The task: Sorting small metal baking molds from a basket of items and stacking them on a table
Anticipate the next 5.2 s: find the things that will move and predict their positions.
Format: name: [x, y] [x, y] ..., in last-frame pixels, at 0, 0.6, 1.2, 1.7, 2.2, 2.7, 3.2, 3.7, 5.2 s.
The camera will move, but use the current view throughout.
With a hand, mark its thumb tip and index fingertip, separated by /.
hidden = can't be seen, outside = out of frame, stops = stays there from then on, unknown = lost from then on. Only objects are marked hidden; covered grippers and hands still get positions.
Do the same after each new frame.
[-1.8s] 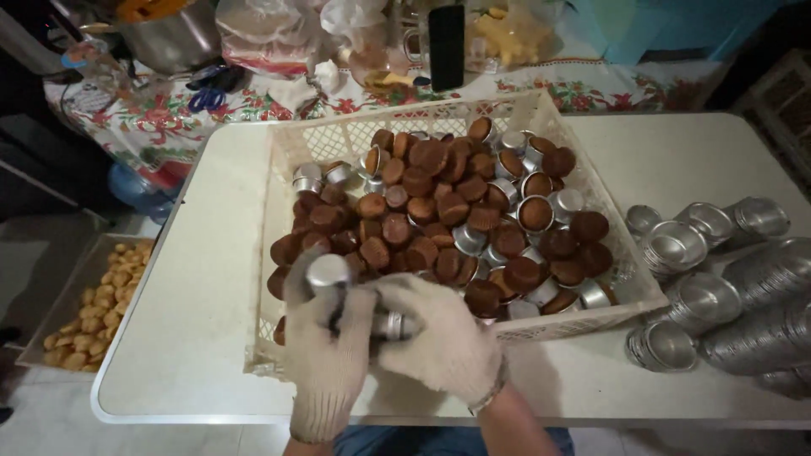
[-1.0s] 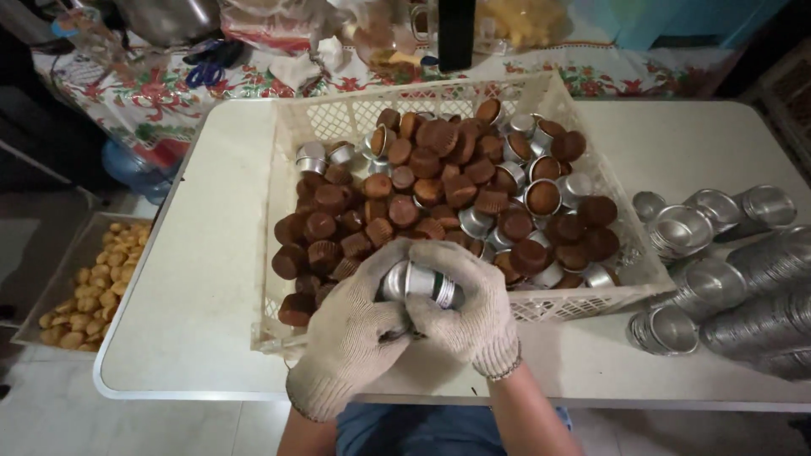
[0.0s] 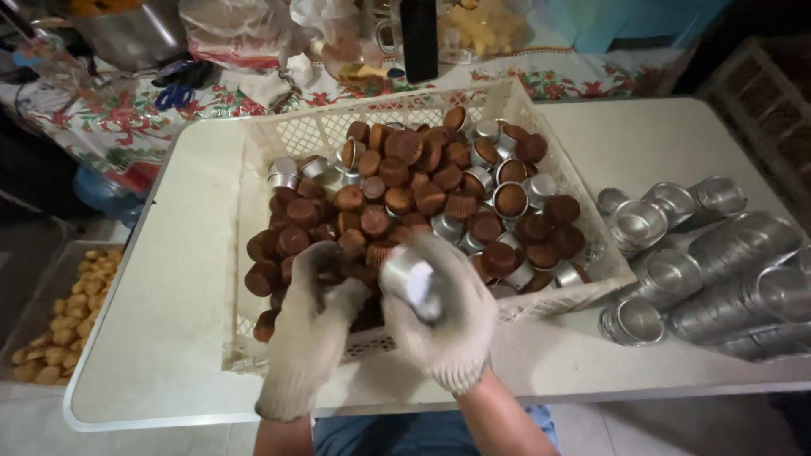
stack of nested metal molds: [416, 286] [376, 300] [391, 291] [386, 309] [376, 304] [388, 264] [390, 279] [386, 283] [376, 287]
few nested metal molds: [283, 172] [283, 172] [283, 172] [283, 172] [283, 172] [283, 172] [283, 172] hidden [293, 247]
small metal mold with muffin: [313, 167] [313, 167] [313, 167] [313, 167] [313, 167] [313, 167] [313, 167] hidden [334, 265]
left hand: [359, 295]/[346, 255] [363, 279]/[364, 254] [364, 272]/[375, 257] [373, 307]/[389, 250] [349, 281]/[358, 241] [336, 263]/[334, 244] [385, 270]/[391, 265] [335, 165]/[331, 161] [323, 246]/[334, 234]
right hand: [396, 298]/[421, 249] [355, 310]/[360, 258] [372, 309]/[369, 271] [369, 354]/[365, 281] [358, 327]/[356, 274] [400, 289]/[386, 232] [371, 311]/[379, 256] [360, 302]/[376, 259] [351, 311]/[364, 259]

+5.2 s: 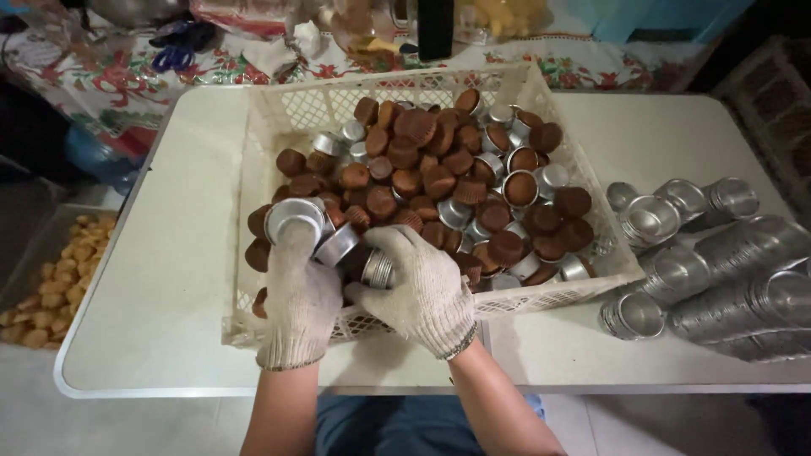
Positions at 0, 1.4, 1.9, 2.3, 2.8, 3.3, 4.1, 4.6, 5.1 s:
stack of nested metal molds: [378, 269] [414, 250] [407, 253] [400, 262] [408, 256] [399, 259] [409, 268] [411, 260] [414, 257]
few nested metal molds: [294, 223] [360, 270] [358, 239] [357, 234] [337, 234] hidden hidden hidden hidden
left hand: [326, 223]/[336, 212] [406, 263]/[376, 233] [411, 234]/[383, 209] [403, 227]/[386, 212] [388, 230]/[357, 201] [378, 227]/[384, 209] [393, 236]/[396, 238] [387, 243]/[392, 255] [406, 246]/[411, 241]
right hand: [351, 292]/[366, 240] [381, 252]/[419, 210] [374, 266]/[397, 213] [369, 274]/[389, 221] [377, 271]/[403, 216] [370, 276]/[400, 219] [376, 270]/[392, 231] [378, 268]/[416, 219] [376, 262]/[412, 219]

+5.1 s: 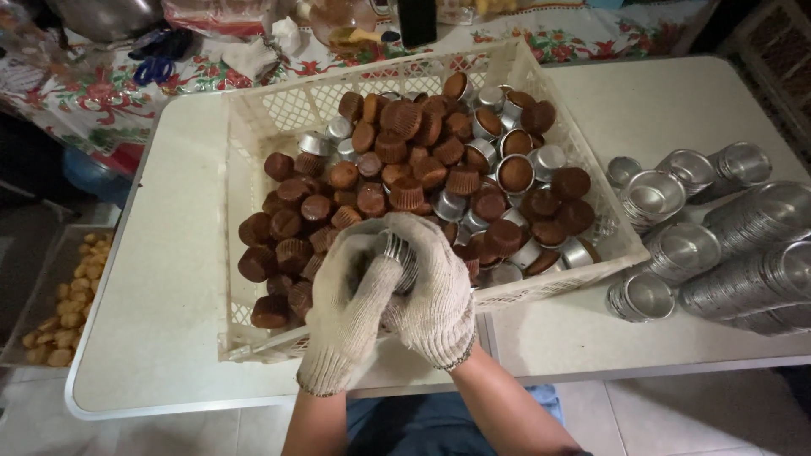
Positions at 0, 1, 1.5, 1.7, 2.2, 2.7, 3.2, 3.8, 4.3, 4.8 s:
stack of nested metal molds: [397, 261] [392, 269] [394, 268] [395, 260] [427, 253] [389, 262] [372, 265] [394, 273] [382, 272] [372, 273]
short stack of metal molds: hidden hidden hidden hidden hidden [406, 238] [393, 257] [423, 245] [649, 204] [660, 191]
left hand: [385, 252]/[394, 243] [379, 254]/[381, 271] [330, 231]/[328, 232] [319, 230]/[326, 235] [405, 278]/[409, 233] [401, 276]/[387, 232] [387, 258]/[378, 239] [399, 259]/[400, 248] [373, 272]/[378, 239] [365, 272]/[371, 246]
right hand: [359, 268]/[391, 221] [354, 279]/[376, 230] [360, 274]/[392, 236] [362, 273]/[398, 237] [442, 248]/[450, 235] [409, 238]/[394, 224] [400, 258]/[370, 255] [440, 268]/[417, 216] [612, 222]/[608, 225] [634, 225]/[651, 184]

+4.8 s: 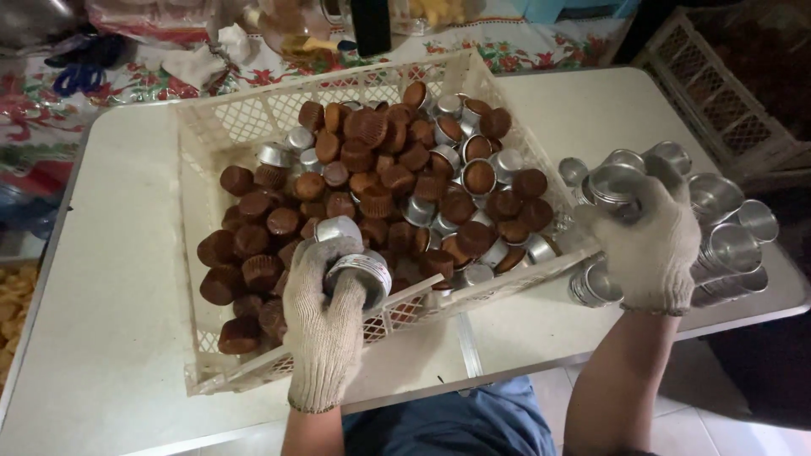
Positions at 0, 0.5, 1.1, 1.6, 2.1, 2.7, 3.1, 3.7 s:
stack of nested metal molds: [359, 280] [356, 280] [355, 280] [358, 282] [357, 282] [411, 276] [402, 291] [444, 275]
small metal mold: [338, 234] [340, 233] [339, 234] [341, 237] [319, 236] [352, 237] hidden hidden
left hand: [352, 280]/[356, 253] [353, 278]/[357, 251] [350, 275]/[357, 251] [349, 279]/[357, 252] [362, 277]/[349, 252] [372, 274]/[366, 247] [360, 311]/[382, 257] [377, 287]/[378, 252]
right hand: [594, 216]/[605, 179] [571, 217]/[604, 188] [594, 214]/[597, 185] [598, 206]/[600, 187] [395, 289]/[381, 244] [399, 312]/[393, 245] [384, 335]/[375, 250] [456, 241]/[433, 235]

